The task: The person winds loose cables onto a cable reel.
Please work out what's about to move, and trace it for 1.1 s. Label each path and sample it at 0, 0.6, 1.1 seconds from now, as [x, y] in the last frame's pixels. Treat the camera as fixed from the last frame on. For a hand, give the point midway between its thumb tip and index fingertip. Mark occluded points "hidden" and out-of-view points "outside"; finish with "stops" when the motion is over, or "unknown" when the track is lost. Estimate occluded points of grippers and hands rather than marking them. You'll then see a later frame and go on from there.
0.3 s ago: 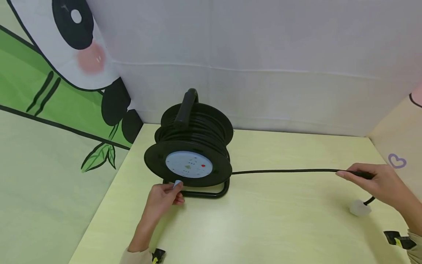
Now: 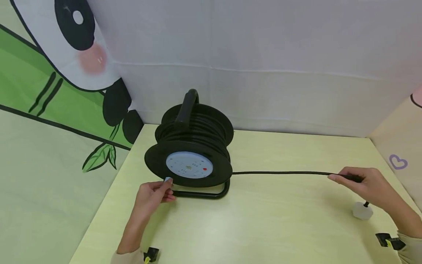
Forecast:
black cable with white plug: [310, 173] [299, 178] [289, 178]
left hand: [167, 182] [149, 170] [153, 157]
right hand: [328, 180] [316, 186] [306, 187]

